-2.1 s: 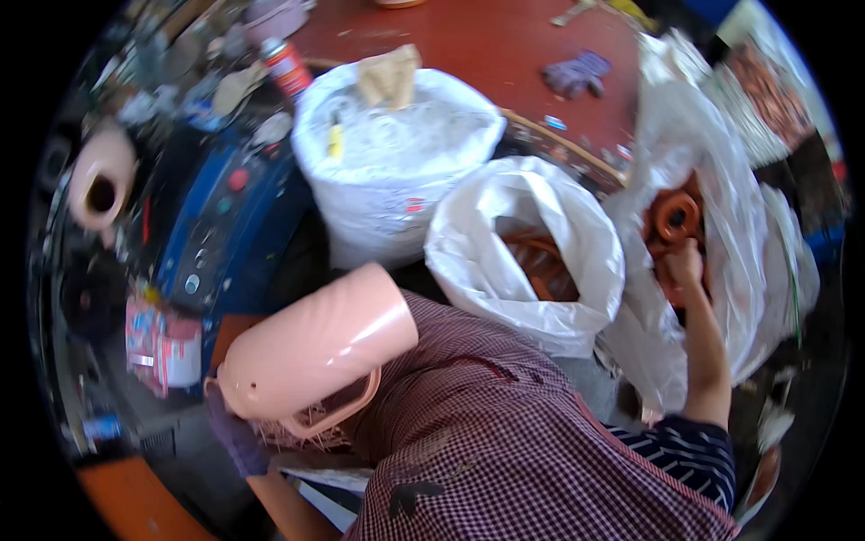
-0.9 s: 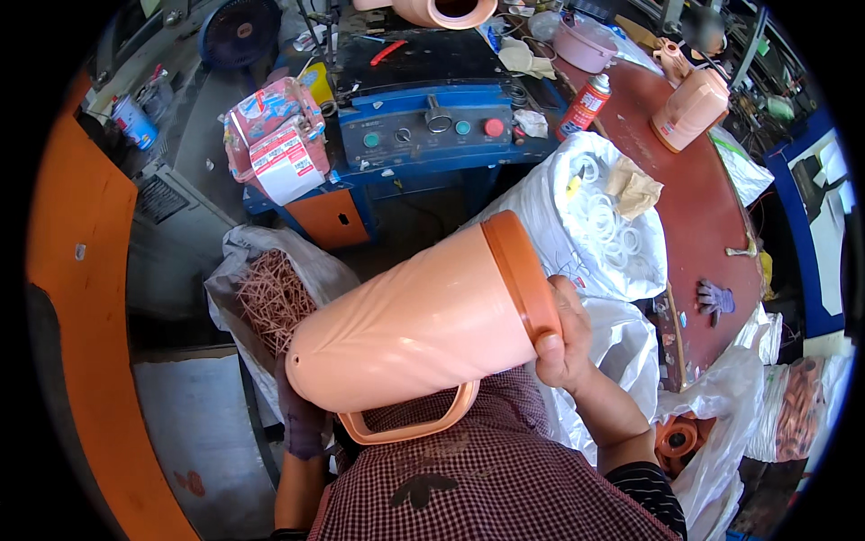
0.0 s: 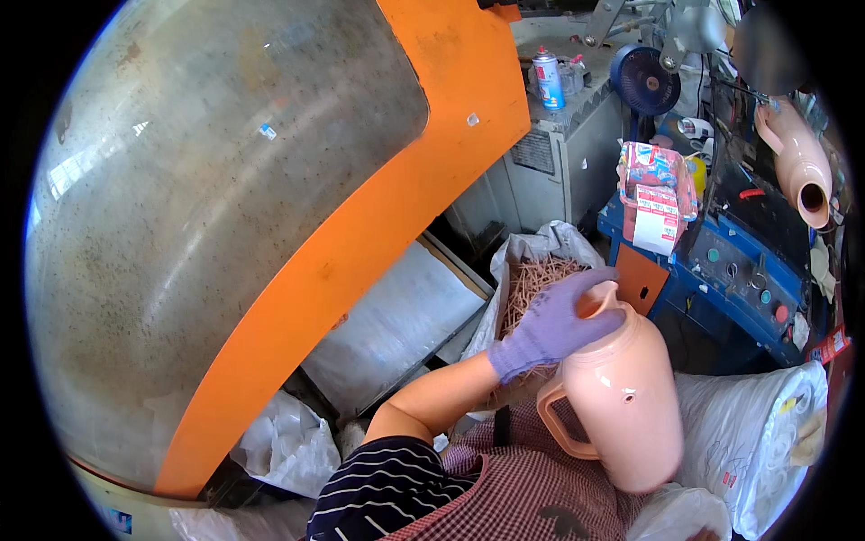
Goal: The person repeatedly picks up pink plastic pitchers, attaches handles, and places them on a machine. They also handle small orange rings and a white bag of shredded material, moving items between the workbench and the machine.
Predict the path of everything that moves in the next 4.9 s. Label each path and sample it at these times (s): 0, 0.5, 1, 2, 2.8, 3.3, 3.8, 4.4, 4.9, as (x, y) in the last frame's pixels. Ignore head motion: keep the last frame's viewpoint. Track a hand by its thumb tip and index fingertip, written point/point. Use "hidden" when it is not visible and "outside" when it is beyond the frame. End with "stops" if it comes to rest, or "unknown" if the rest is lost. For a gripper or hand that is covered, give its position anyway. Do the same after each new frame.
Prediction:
pink plastic pitcher: (622, 392) (644, 420) (634, 419) (648, 410) (672, 449) (777, 438) hidden hidden hidden
orange U-shaped handle: hidden hidden hidden (741, 324) (740, 348) (849, 264) hidden hidden hidden
left hand: (615, 324)/(608, 279) (646, 414)/(691, 322) (677, 458)/(715, 368) (635, 433)/(657, 350) (665, 396)/(677, 388) (767, 309)/(786, 328) (649, 359)/(649, 357) (438, 361)/(434, 364) (392, 362)/(368, 338)
right hand: (714, 473)/(725, 451) (704, 486)/(717, 470) (760, 499)/(782, 488) (721, 387)/(695, 382) (738, 426)/(715, 443) (701, 507)/(723, 495) unknown

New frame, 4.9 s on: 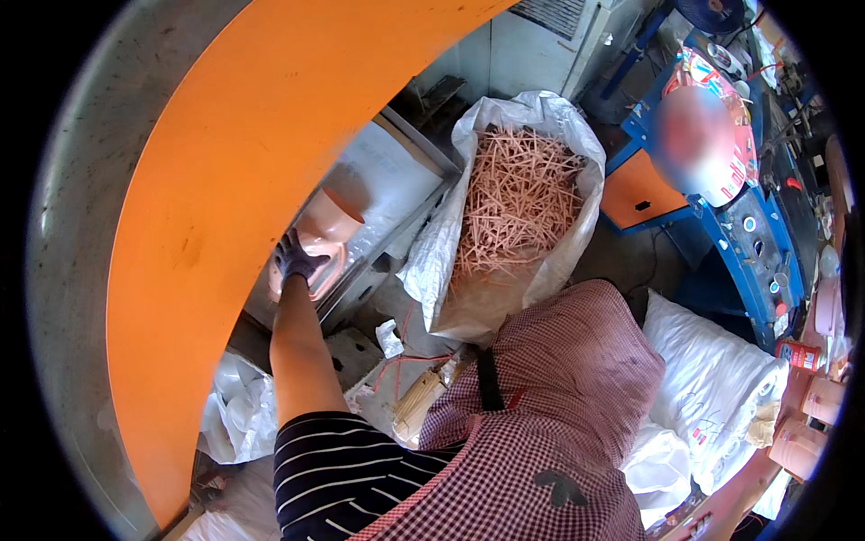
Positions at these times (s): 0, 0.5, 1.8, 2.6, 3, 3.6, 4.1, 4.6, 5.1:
pink plastic pitcher: (318, 243) (322, 246) (622, 315) (679, 356) (679, 356) (663, 371) (691, 367) (694, 439) (679, 227)
red and white sticker: hidden hidden (694, 317) (657, 336) (650, 330) hidden hidden hidden hidden
thin pink plastic sprue: hidden hidden hidden (535, 326) (531, 326) (626, 256) (705, 181) (663, 387) hidden
left hand: (327, 262)/(293, 234) (305, 257)/(285, 259) (550, 263)/(550, 250) (612, 349)/(629, 324) (610, 354)/(626, 328) (536, 214)/(553, 207) (699, 249)/(713, 171) (623, 436)/(700, 317) (747, 241)/(768, 30)
right hand: (736, 446)/(742, 437) (772, 392)/(776, 385) (701, 323)/(705, 326) (662, 337)/(665, 341) (656, 334)/(664, 342) (619, 429)/(625, 413) (689, 420)/(709, 403) (615, 453)/(626, 427) (723, 443)/(722, 441)

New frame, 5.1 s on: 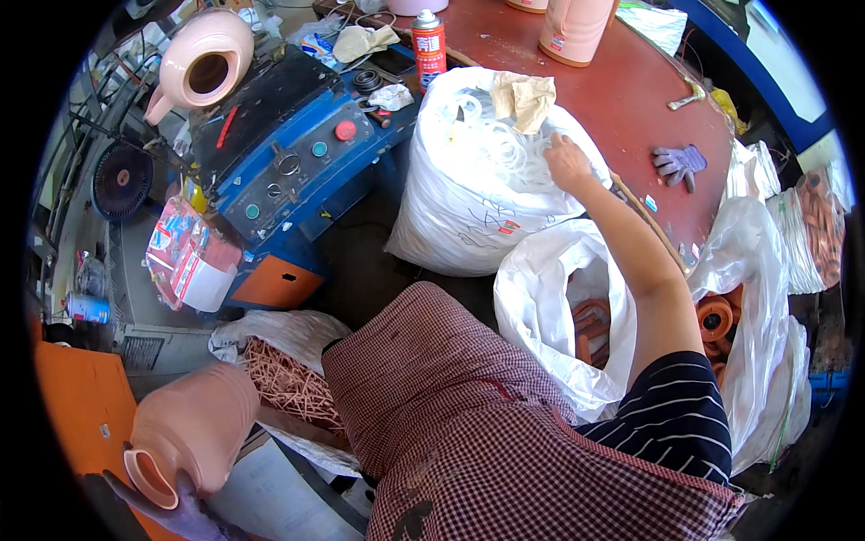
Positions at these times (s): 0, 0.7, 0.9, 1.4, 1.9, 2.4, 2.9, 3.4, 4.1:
pink plastic pitcher: (205, 60) (205, 60) (205, 60) (205, 60) (205, 60) (205, 60) (172, 98) (423, 335) (406, 336)
pink plastic pitcher: (193, 430) (311, 364) (272, 389) (304, 372) (307, 368) (286, 372) (177, 407) (182, 69) (195, 52)
translucent white ring: hidden (336, 312) (273, 345) (318, 332) hidden hidden hidden hidden hidden
left hand: (162, 458)/(107, 464) (358, 373)/(272, 333) (325, 391)/(238, 368) (357, 381)/(277, 352) (378, 371)/(302, 337) (332, 384)/(261, 353) (190, 454)/(113, 447) (257, 116)/(214, 74) (225, 93)/(212, 52)
right hand: (548, 160)/(547, 160) (318, 294)/(313, 299) (290, 342)/(277, 336) (334, 375)/(296, 369) (352, 390)/(331, 380) (234, 277)/(211, 266) (267, 167)/(208, 142) (411, 285)/(407, 232) (392, 303)/(394, 248)

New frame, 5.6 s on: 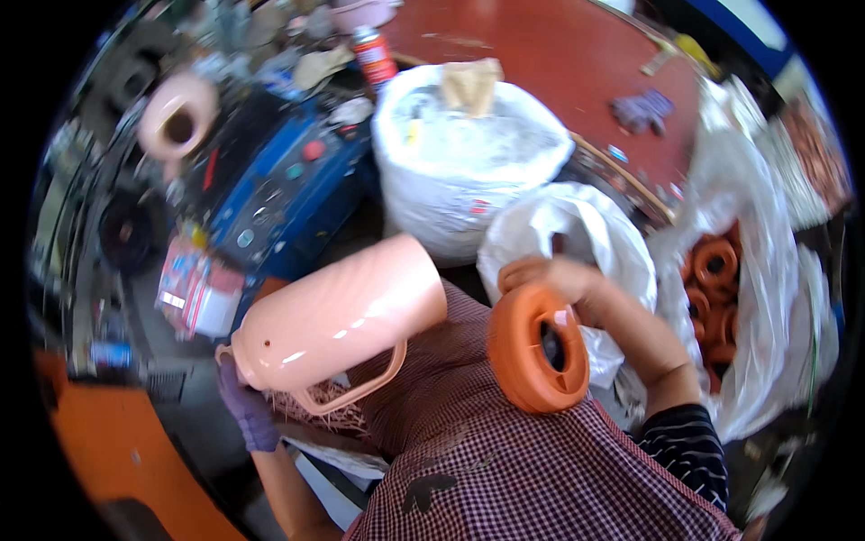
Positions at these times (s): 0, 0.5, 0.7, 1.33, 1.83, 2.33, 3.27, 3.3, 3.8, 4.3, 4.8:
pink plastic pitcher: (338, 314) (330, 367) (353, 362) (316, 354) (356, 346) (361, 361) (301, 402) (297, 402) (312, 388) (366, 373) (295, 279)
orange round base cap: (538, 348) (460, 323) (360, 262) (405, 257) (466, 276) (456, 322) hidden hidden hidden hidden (369, 375)
orange U-shaped handle: hidden hidden hidden hidden hidden hidden (257, 190) (257, 207) (274, 237) (290, 242) (190, 241)
left hand: (225, 358)/(232, 337) (314, 443)/(311, 425) (317, 444)/(322, 419) (255, 440)/(248, 424) (230, 417)/(232, 398) (273, 419)/(235, 371) (336, 424)/(244, 395) (338, 427)/(247, 399) (330, 399)/(266, 356) (315, 336)/(332, 320) (222, 294)/(239, 275)
right hand: (508, 300)/(504, 296) (452, 304)/(455, 298) (385, 277)/(378, 253) (414, 232)/(412, 261) (439, 210)/(405, 216) (554, 234)/(548, 241) (364, 219)/(372, 261) (348, 234)/(358, 275) (353, 265)/(349, 283) (386, 242)/(383, 269) (375, 284)/(367, 256)

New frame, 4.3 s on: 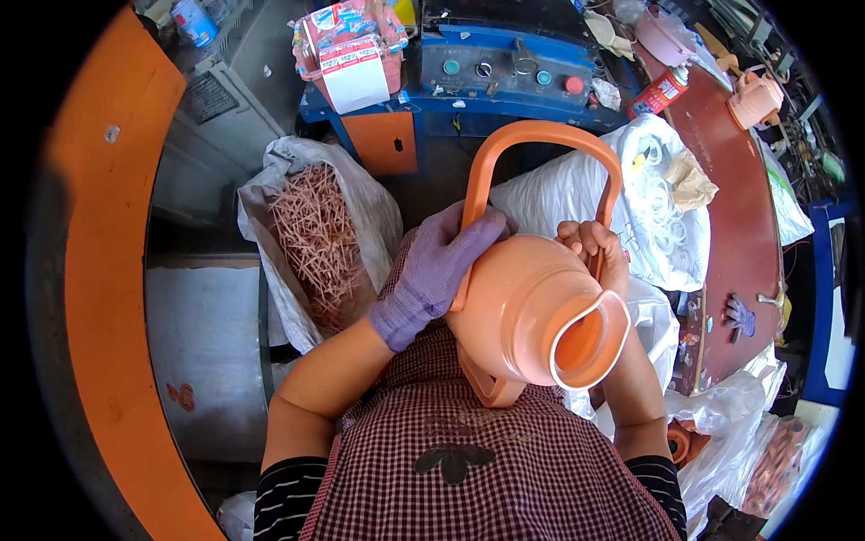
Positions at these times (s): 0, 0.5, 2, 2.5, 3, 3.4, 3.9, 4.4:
pink plastic pitcher: (530, 311) (563, 179) (762, 157) hidden hidden hidden hidden hidden
orange round base cap: hidden (496, 303) (729, 174) hidden hidden hidden hidden hidden
orange U-shaped handle: (545, 133) (488, 19) hidden hidden hidden hidden hidden hidden
left hand: (487, 223)/(501, 224) (430, 85)/(455, 91) (421, 252)/(441, 250) (317, 225)/(316, 221) (241, 347)/(245, 344) (382, 287)/(386, 279) (422, 291)/(421, 282) (369, 271)/(374, 263)
right hand: (600, 224)/(574, 235) (594, 253)/(595, 222) (746, 180)/(755, 185) (574, 123)/(573, 118) (513, 267)/(508, 251) (519, 271)/(511, 258) stops

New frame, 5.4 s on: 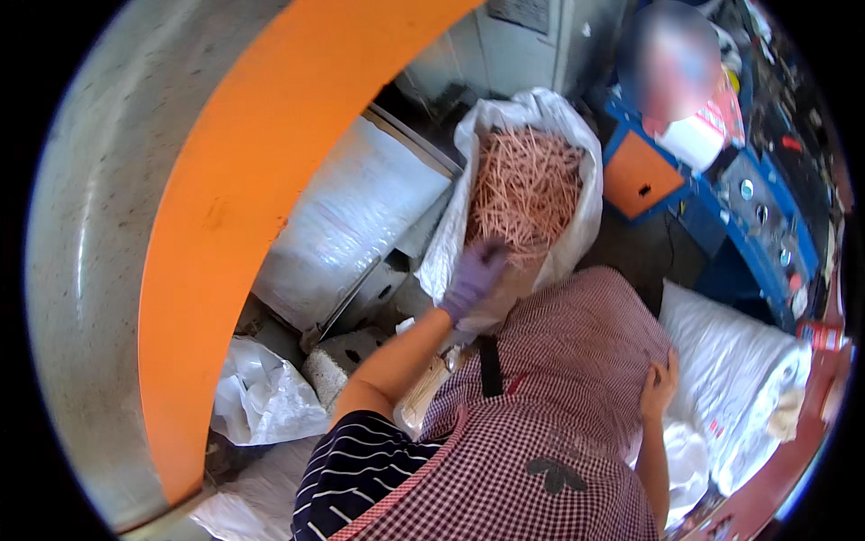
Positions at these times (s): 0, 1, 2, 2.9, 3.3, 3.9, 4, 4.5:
pink plastic pitcher: hidden (365, 240) (613, 281) (628, 271) (639, 290) (638, 291) (639, 292) (601, 289)
red and white sticker: hidden hidden hidden (702, 208) (680, 308) (673, 314) (671, 332) hidden
left hand: (499, 256)/(499, 243) (361, 279)/(357, 262) (577, 316)/(592, 288) (588, 308)/(602, 276) (598, 326)/(616, 297) (591, 330)/(610, 302) (572, 330)/(595, 302) (477, 152)/(525, 132)
right hand: (654, 371)/(656, 365) (649, 369)/(652, 359) (704, 168)/(711, 166) (705, 218)/(708, 216) (688, 314)/(686, 317) (684, 310)/(680, 298) (680, 316)/(664, 307) (636, 394)/(643, 379)

